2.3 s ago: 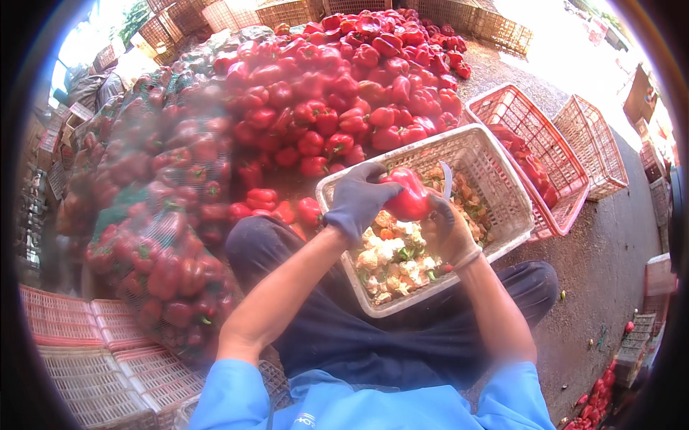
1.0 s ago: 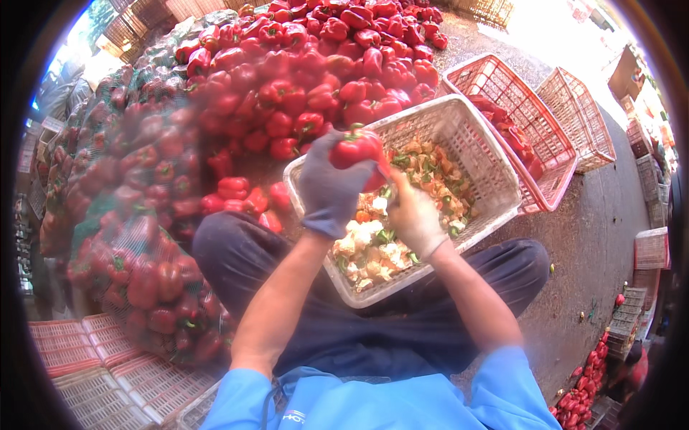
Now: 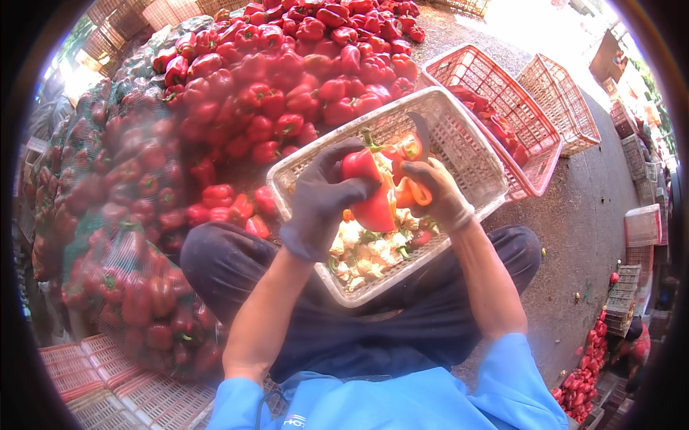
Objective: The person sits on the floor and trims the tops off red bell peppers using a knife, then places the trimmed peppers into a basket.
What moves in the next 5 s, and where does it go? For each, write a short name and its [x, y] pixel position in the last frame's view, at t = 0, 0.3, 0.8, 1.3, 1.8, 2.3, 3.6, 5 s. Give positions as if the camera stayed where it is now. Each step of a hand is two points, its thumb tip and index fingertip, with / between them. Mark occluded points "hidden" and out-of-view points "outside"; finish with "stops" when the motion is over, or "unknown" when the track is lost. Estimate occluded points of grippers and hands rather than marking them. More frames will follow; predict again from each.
curved knife: [422, 138] [424, 134] [413, 126] [439, 123] [437, 129] [427, 135] [408, 152] [428, 139]
red bell pepper: [377, 187] [371, 177] [374, 187] [391, 177] [366, 178] [360, 178] [383, 190] [370, 204]
left hand: [364, 181]/[356, 143] [350, 176]/[345, 134] [381, 213]/[379, 161] [391, 221]/[411, 206] [372, 202]/[357, 146] [347, 180]/[349, 141] [393, 213]/[388, 178] [368, 186]/[386, 189]
right hand: [401, 191]/[393, 159] [403, 158]/[398, 165] [392, 152]/[391, 146] [419, 135]/[399, 138] [416, 146]/[412, 144] [408, 155]/[407, 170] [389, 184]/[391, 188] [420, 165]/[411, 154]

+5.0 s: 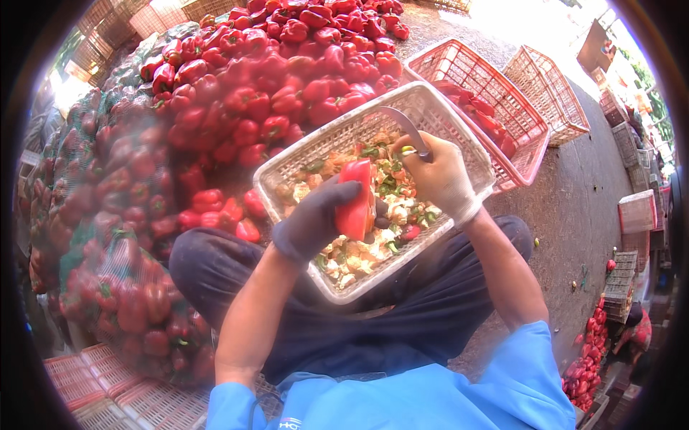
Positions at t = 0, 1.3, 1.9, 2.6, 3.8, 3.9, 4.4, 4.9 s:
curved knife: [411, 132] [542, 127] [469, 172] [362, 121] [359, 148] [356, 149] [391, 148] [390, 127]
red bell pepper: [208, 200] [208, 200] [217, 205] [315, 125] [325, 152] [323, 149] [309, 148] [353, 177]
left hand: [352, 181]/[371, 184] [201, 188]/[181, 176] [226, 201]/[204, 193] [306, 152]/[299, 87] [343, 167]/[302, 134] [340, 164]/[298, 136] [301, 140]/[293, 136] [341, 174]/[343, 160]
right hand: [405, 158]/[395, 148] [539, 120]/[532, 121] [461, 162]/[457, 161] [342, 130]/[332, 124] [366, 176]/[366, 139] [360, 177]/[359, 141] [369, 173]/[374, 158] [370, 158]/[369, 153]

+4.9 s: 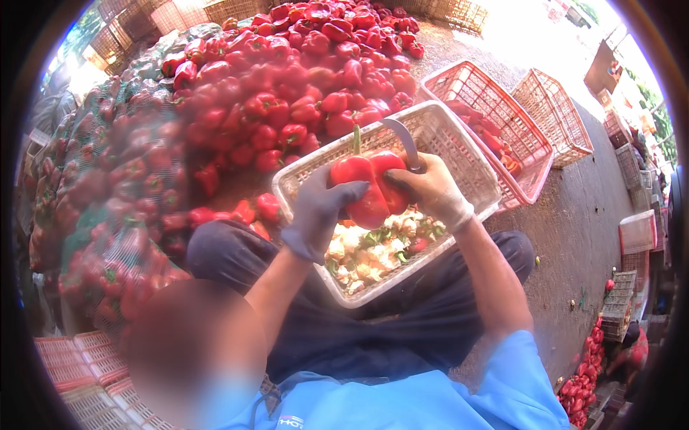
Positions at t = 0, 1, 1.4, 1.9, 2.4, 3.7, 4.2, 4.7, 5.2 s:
curved knife: [406, 142] [388, 148] [395, 144] [419, 141] [409, 188] [556, 116] [523, 164] [440, 148] [431, 159]
red bell pepper: [369, 187] [366, 176] [376, 182] [371, 188] [338, 169] [508, 107] hidden hidden hidden
left hand: [362, 181]/[362, 169] [378, 201]/[356, 153] [383, 208]/[371, 156] [380, 211]/[368, 156] [307, 161]/[326, 145] [525, 88]/[509, 97] [275, 115]/[267, 107] [257, 224]/[241, 206] [248, 217]/[227, 197]
right hand: [386, 169]/[384, 165] [374, 170]/[377, 180] [380, 171]/[379, 192] [396, 186]/[391, 184] [408, 198]/[400, 184] [549, 127]/[553, 126] [515, 175]/[513, 175] [445, 160]/[442, 164] [427, 176]/[426, 181]

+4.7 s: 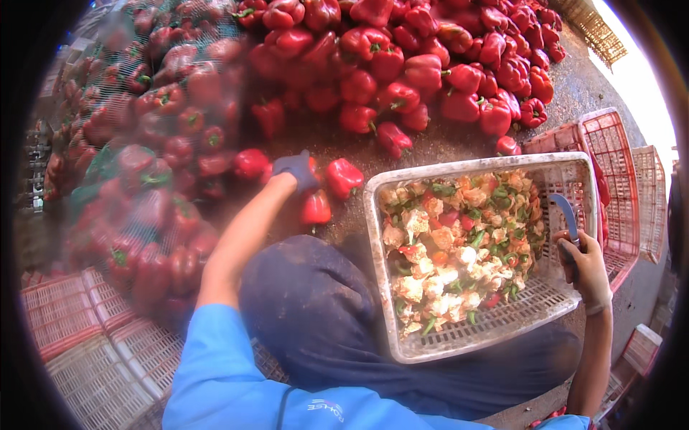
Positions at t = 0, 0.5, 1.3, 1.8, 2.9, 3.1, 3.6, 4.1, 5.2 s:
curved knife: [567, 217] [556, 229] [553, 209] [557, 230] [539, 253] [548, 279] [540, 226] [571, 231] [656, 281]
red bell pepper with greenish top: [309, 172] [299, 170] [519, 275] [515, 284] [495, 250] [499, 271] [497, 284] [498, 325] [495, 284]
left hand: [318, 188]/[303, 157] [309, 182]/[288, 146] [491, 286]/[522, 186] [500, 281]/[496, 209] [481, 242]/[463, 185] [479, 276]/[488, 219] [489, 302]/[508, 254] [488, 334]/[535, 335] [486, 288]/[489, 237]
right hand: [566, 237]/[560, 234] [543, 248]/[537, 247] [528, 233]/[509, 218] [529, 263]/[535, 238] [513, 268]/[521, 249] [506, 298]/[542, 231] [520, 280]/[525, 242] [550, 255]/[544, 244] [657, 278]/[653, 272]

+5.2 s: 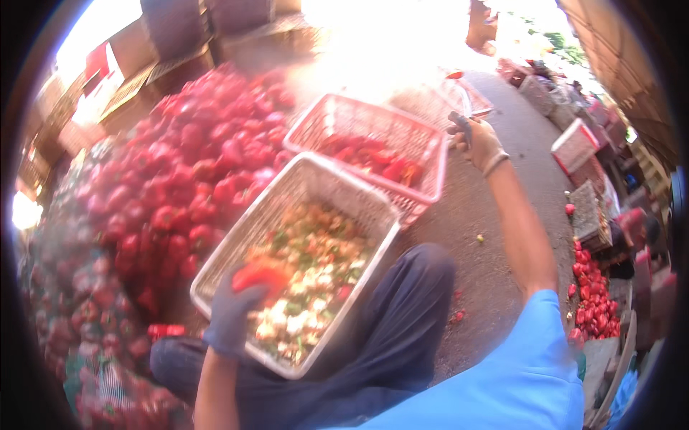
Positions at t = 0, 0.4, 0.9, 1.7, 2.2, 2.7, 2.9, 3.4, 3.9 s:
curved knife: [461, 124] [283, 244] [271, 230] [256, 252] [258, 251] [273, 271] [261, 224] [292, 235] [335, 206]
red bell pepper with greenish top: [261, 279] [279, 279] [258, 272] [238, 264] [229, 263] [212, 254] [243, 267] [258, 272] [257, 269]
left hand: [267, 287]/[258, 263] [293, 295]/[268, 264] [249, 271]/[246, 259] [244, 269]/[222, 257] [238, 266]/[215, 252] [204, 254]/[195, 246] [233, 263]/[223, 250] [242, 289]/[216, 253] [272, 278]/[232, 238]
right hand: [454, 122]/[453, 126] [291, 277]/[290, 250] [265, 264]/[270, 255] [275, 279]/[264, 247] [270, 279]/[260, 242] [282, 290]/[281, 270] [258, 261]/[259, 238] [290, 250]/[294, 258] [318, 204]/[320, 215]

